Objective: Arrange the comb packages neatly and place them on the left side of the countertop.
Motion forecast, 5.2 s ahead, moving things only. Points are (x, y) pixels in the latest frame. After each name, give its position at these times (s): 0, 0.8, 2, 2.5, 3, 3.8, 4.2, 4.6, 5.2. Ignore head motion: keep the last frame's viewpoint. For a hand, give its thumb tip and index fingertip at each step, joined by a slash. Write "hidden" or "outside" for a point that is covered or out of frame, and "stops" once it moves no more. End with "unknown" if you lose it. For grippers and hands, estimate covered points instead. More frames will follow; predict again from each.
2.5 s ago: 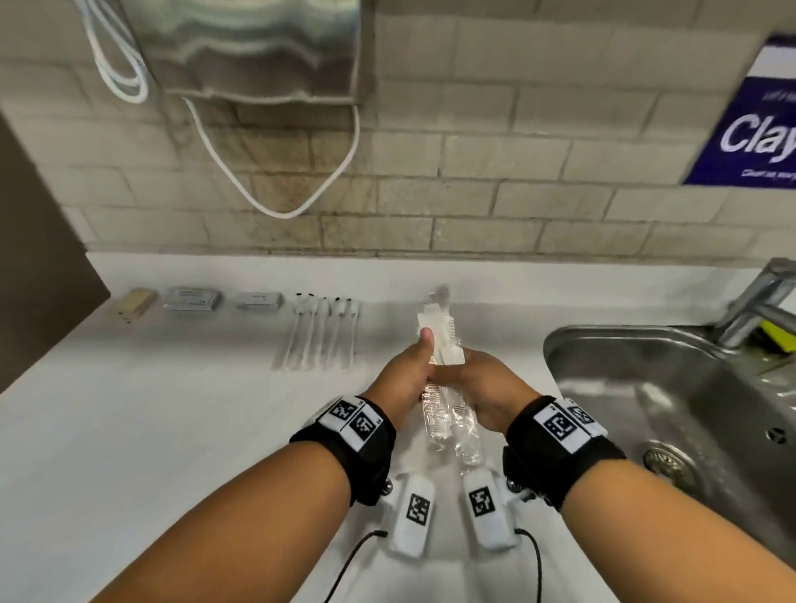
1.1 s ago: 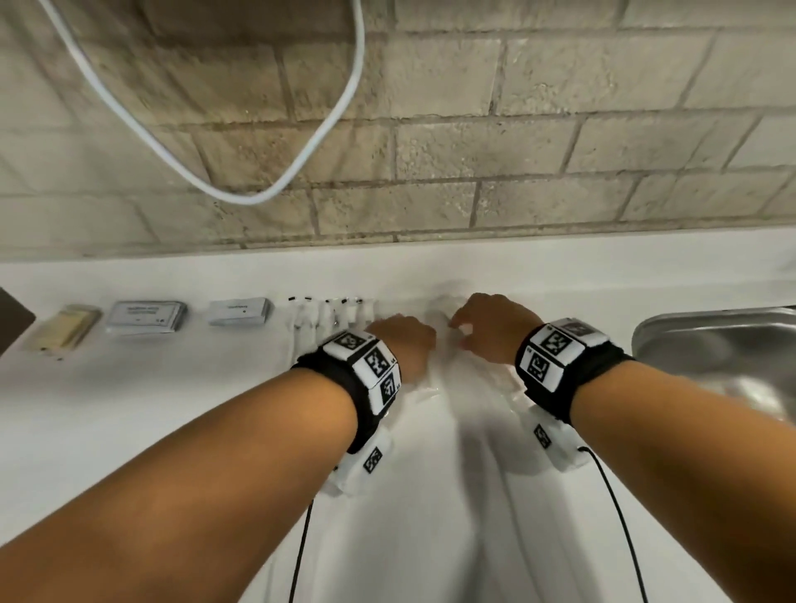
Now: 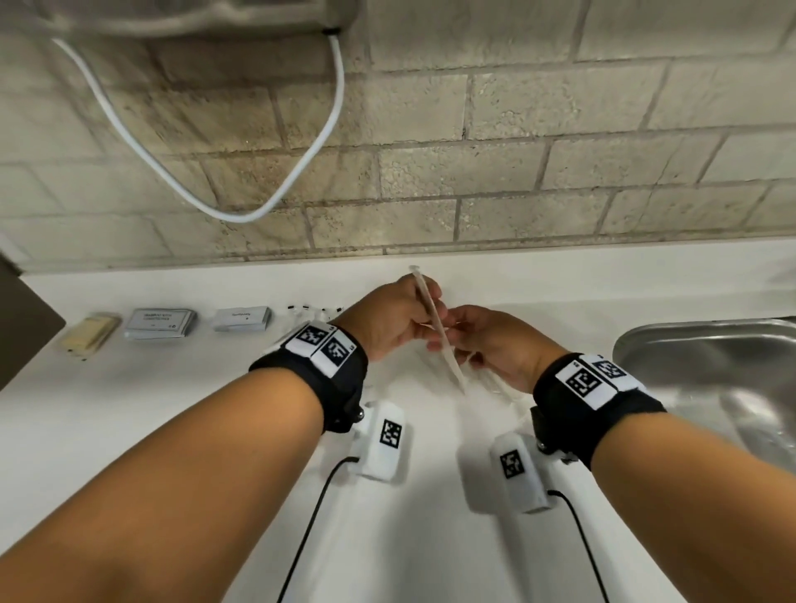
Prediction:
clear-wrapped white comb: (438, 329) (396, 336) (391, 347) stops
clear-wrapped white comb: hidden (457, 344) (452, 353) (411, 357) (412, 358) (416, 343) stops
clear-wrapped white comb: hidden hidden hidden hidden hidden (478, 351) (480, 359) (479, 374) (475, 349)
left hand: (431, 319)/(442, 301) (390, 371)/(396, 339) (392, 376)/(398, 338) (398, 378)/(401, 345) (401, 383)/(397, 346) (409, 366)/(425, 354) (416, 378)/(422, 370) (416, 378)/(425, 365) (422, 386)/(425, 373)
right hand: (447, 336)/(438, 327) (481, 349)/(480, 346) (460, 304)/(459, 315) (418, 376)/(422, 342) (423, 378)/(418, 343) (469, 371)/(503, 367) (491, 367)/(491, 348) (495, 371)/(478, 362) (470, 327)/(478, 322)

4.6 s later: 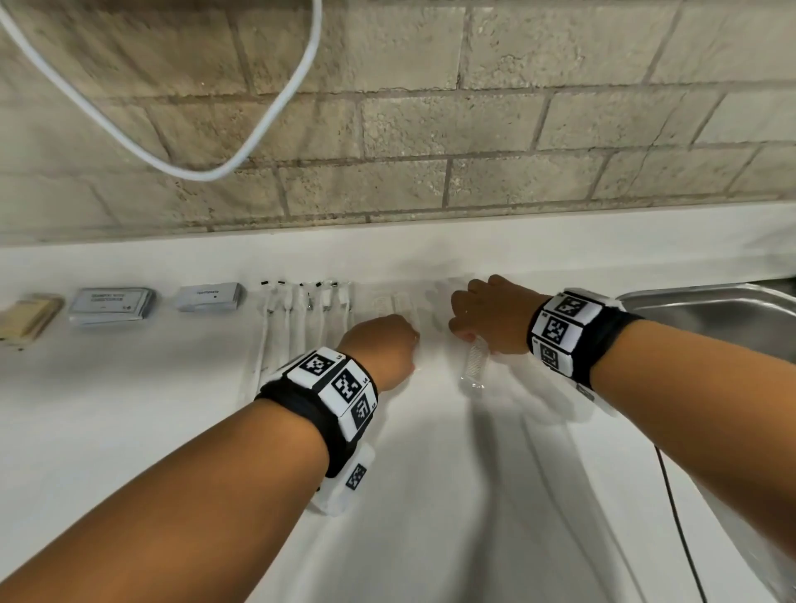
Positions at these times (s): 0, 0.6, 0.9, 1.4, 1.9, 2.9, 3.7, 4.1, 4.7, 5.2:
clear-wrapped white comb: (475, 348) (473, 322) (434, 335) (430, 333) (442, 321) stops
clear-wrapped white comb: hidden hidden hidden hidden (543, 336) (472, 328) (459, 326) stops
clear-wrapped white comb: hidden hidden hidden hidden hidden hidden (527, 325) (528, 332) (502, 319) (505, 326)
left hand: (406, 354)/(415, 340) (414, 362)/(415, 349) (410, 360)/(415, 340) (414, 361)/(419, 334) (430, 356)/(434, 328) (438, 362)/(444, 343) (425, 354)/(450, 340) (439, 354)/(456, 344) (443, 354)/(463, 341) (445, 354)/(465, 340)
right hand: (488, 344)/(470, 335) (462, 299)/(471, 293) (446, 314)/(440, 296) (442, 347)/(430, 307) (559, 311)/(561, 307) (488, 339)/(464, 316) (557, 276)/(556, 279) (511, 332)/(537, 331) (522, 328)/(505, 297) (483, 313)/(507, 316)

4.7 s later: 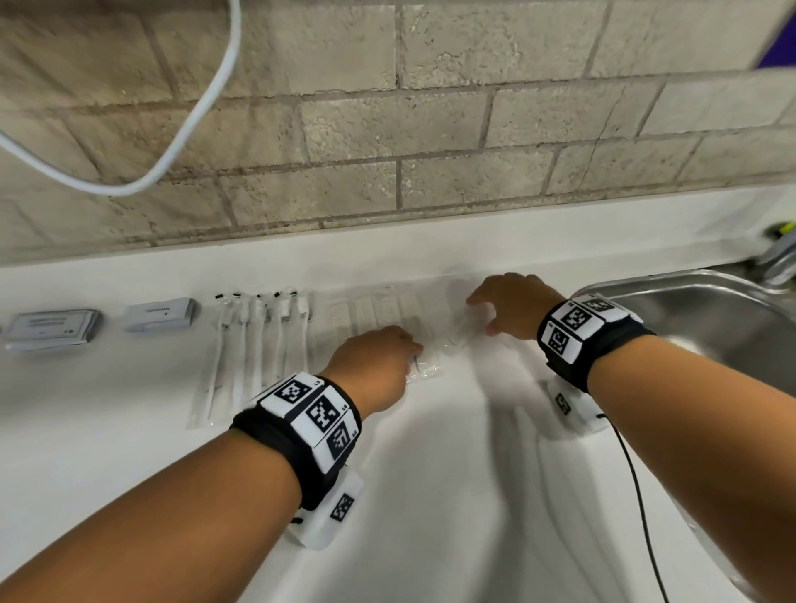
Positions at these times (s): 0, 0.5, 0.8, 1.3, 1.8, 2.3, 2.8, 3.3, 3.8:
clear-wrapped white comb: (465, 320) (466, 327) (471, 325) (442, 323) (437, 322) (442, 320) stops
left hand: (403, 360)/(424, 345) (405, 359)/(427, 344) (413, 361)/(432, 341) (385, 353)/(395, 312) (380, 374)/(390, 329) (381, 381)/(388, 321) (363, 373)/(381, 325) (365, 369)/(392, 330) (398, 374)/(439, 346)
right hand: (485, 327)/(467, 296) (442, 315)/(468, 316) (476, 346)/(452, 305) (443, 342)/(430, 296) (436, 356)/(415, 311) (441, 356)/(421, 317) (436, 351)/(415, 318) (433, 347)/(407, 318) (460, 352)/(444, 320)

